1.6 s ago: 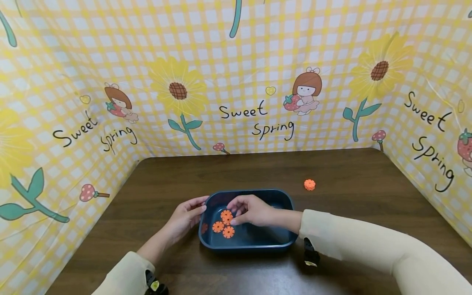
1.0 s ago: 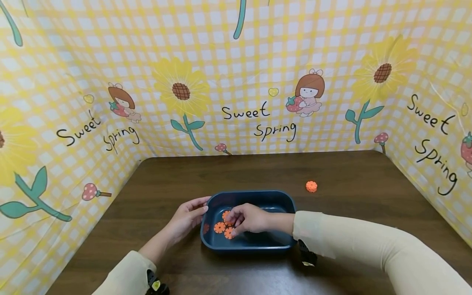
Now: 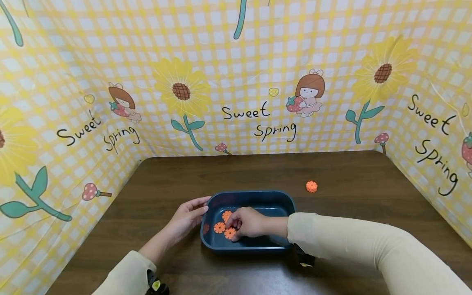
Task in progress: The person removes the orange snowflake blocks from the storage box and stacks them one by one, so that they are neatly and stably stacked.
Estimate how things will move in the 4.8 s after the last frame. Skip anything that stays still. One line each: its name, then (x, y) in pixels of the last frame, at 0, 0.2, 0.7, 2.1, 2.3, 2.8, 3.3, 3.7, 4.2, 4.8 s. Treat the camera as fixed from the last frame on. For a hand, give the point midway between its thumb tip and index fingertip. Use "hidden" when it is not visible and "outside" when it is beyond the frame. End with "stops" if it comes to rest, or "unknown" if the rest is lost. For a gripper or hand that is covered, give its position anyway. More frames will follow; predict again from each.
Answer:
orange snowflake block: (230, 234) (230, 234) (231, 234) (236, 228) (238, 225) (244, 214) (257, 198) (275, 182) (299, 174) (315, 177)
right hand: (221, 232) (221, 232) (222, 232) (226, 226) (228, 222) (236, 210) (249, 196) (267, 181) (292, 174) (307, 177)

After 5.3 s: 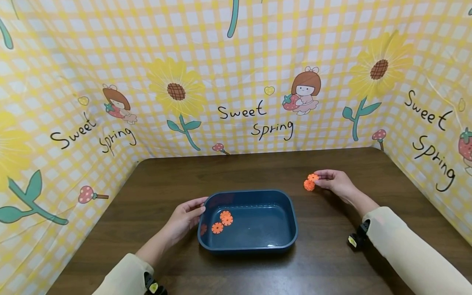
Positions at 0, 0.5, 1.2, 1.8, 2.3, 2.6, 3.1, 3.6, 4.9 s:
right hand: (305, 177) (304, 179) (302, 182) (301, 183) (301, 182) (303, 179) (293, 172) (273, 175) (221, 206)

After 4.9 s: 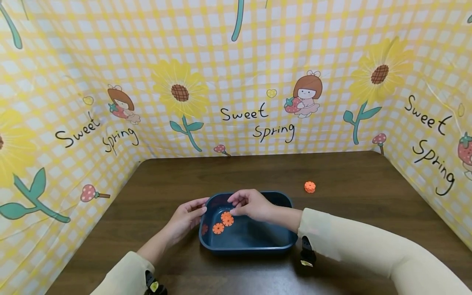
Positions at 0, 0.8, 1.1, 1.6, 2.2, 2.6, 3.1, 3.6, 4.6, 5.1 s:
orange snowflake block: (228, 220) (228, 220) (228, 220) (228, 220) (228, 221) (228, 222) (229, 223) (231, 222) (238, 212) (246, 201)
right hand: (222, 206) (218, 214) (219, 218) (219, 220) (218, 220) (219, 222) (218, 222) (222, 222) (229, 210) (238, 199)

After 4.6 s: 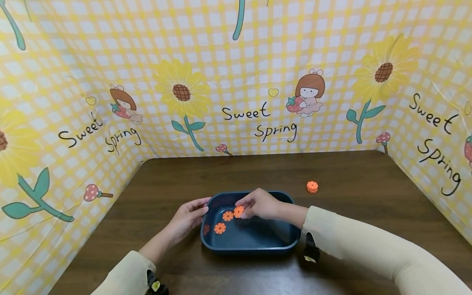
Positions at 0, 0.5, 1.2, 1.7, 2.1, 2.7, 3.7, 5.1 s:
orange snowflake block: (240, 212) (247, 200) (273, 180) (292, 174) (303, 172) (313, 174) (313, 182) (312, 185)
right hand: (230, 210) (240, 199) (265, 180) (283, 175) (294, 173) (304, 174) (305, 182) (304, 184)

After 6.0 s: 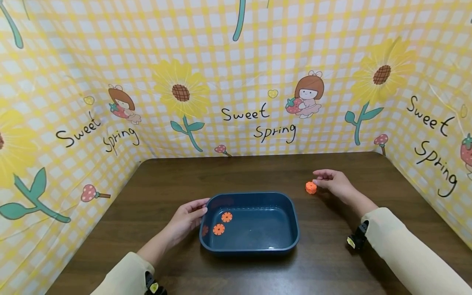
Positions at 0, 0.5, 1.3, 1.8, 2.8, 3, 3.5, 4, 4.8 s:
right hand: (304, 177) (292, 173) (257, 183) (234, 196) (212, 222) (213, 224) (211, 228) stops

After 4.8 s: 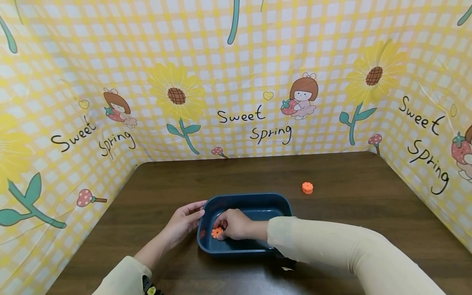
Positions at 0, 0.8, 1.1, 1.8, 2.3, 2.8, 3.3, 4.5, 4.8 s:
orange snowflake block: (218, 233) (217, 233) (218, 231) (223, 223) (234, 213) (244, 205) (256, 196) (304, 176) (308, 178)
right hand: (207, 231) (208, 231) (209, 230) (213, 222) (225, 212) (236, 204) (250, 195) (296, 177) (300, 178)

